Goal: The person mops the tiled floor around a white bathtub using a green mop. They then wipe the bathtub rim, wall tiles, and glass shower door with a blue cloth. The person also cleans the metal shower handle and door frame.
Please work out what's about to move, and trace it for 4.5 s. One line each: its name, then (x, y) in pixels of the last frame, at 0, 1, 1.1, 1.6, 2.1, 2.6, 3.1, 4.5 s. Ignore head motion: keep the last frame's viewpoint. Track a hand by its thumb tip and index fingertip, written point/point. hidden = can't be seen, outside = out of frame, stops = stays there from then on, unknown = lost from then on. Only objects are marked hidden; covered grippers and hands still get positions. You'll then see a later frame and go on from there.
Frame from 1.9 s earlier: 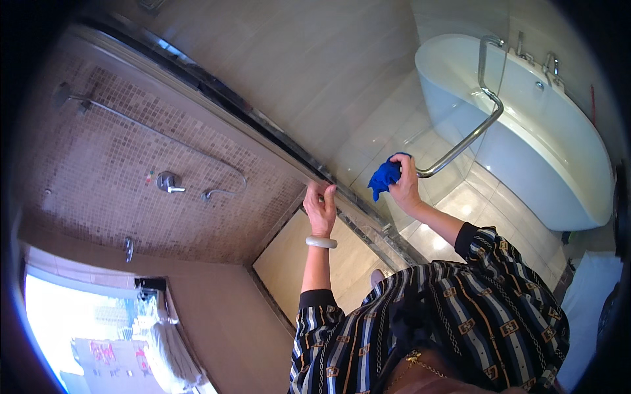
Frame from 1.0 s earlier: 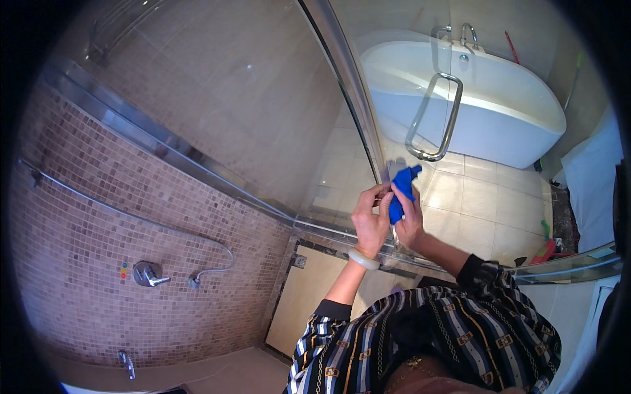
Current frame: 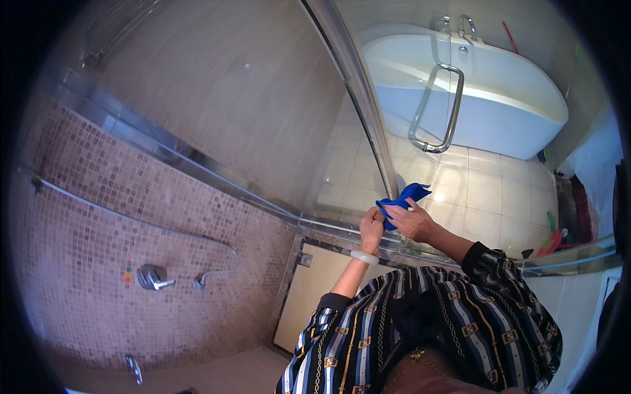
blue cloth: (400, 203) (409, 190) (406, 195) (397, 193) (396, 195) (442, 151) (459, 174) (421, 218)
left hand: (380, 212)/(384, 212) (378, 196)/(378, 186) (379, 206)/(378, 194) (378, 199)/(379, 195) (388, 193)/(389, 186) (415, 163)/(429, 153) (420, 183)/(441, 165) (382, 213)/(394, 208)
right hand: (396, 221)/(386, 215) (394, 202)/(381, 184) (394, 208)/(383, 191) (388, 208)/(374, 190) (398, 207)/(391, 191) (431, 164)/(448, 143) (452, 184)/(474, 167) (401, 223)/(396, 209)

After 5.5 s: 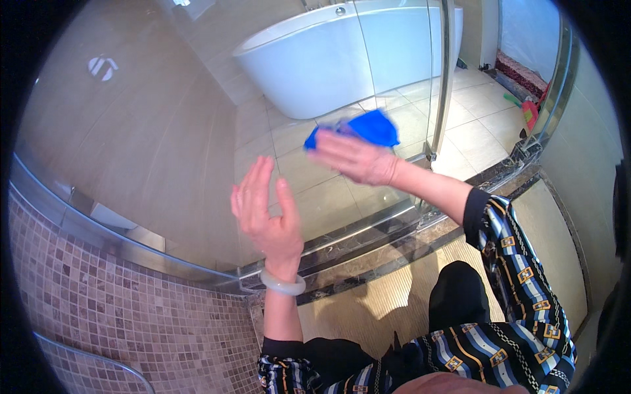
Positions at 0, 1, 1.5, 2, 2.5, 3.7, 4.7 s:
blue cloth: (359, 132) (359, 167) (373, 167) (413, 166) (412, 161) (419, 151) (410, 167)
left hand: (278, 182)/(270, 161) (347, 197)/(326, 189) (366, 197)/(350, 178) (416, 183)/(420, 158) (415, 175)/(432, 161) (424, 171)/(435, 155) (422, 176)/(418, 159)
right hand: (341, 165)/(313, 159) (341, 196)/(333, 168) (376, 173)/(379, 147) (421, 174)/(428, 152) (423, 179)/(435, 163) (430, 165)/(431, 154) (439, 168)/(428, 161)

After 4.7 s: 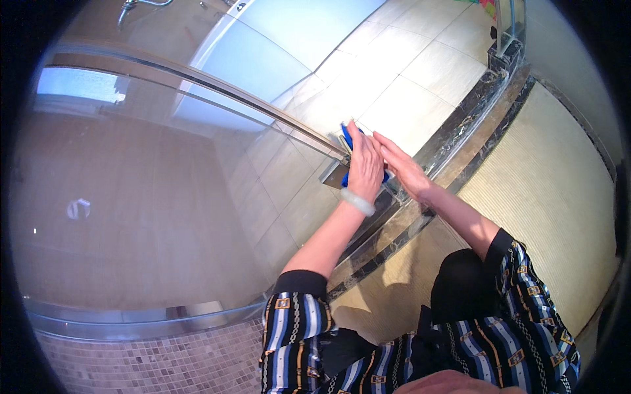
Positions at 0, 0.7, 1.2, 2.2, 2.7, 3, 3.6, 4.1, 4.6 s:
blue cloth: (357, 155) (344, 160) (348, 147) (354, 149) (367, 147) (360, 160) (366, 183) (352, 174) (376, 131)
left hand: (374, 158)/(363, 141) (365, 168)/(359, 145) (376, 174)/(378, 156) (352, 183)/(347, 175) (351, 190)/(339, 180) (355, 192)/(342, 182) (354, 208)/(347, 197) (364, 222)/(357, 212) (360, 218)/(354, 209)
right hand: (383, 148)/(375, 139) (369, 152)/(359, 143) (361, 143)/(346, 142) (357, 143)/(351, 121) (365, 160)/(367, 130) (363, 174)/(360, 144) (380, 196)/(358, 185) (366, 183)/(349, 180) (376, 138)/(384, 116)

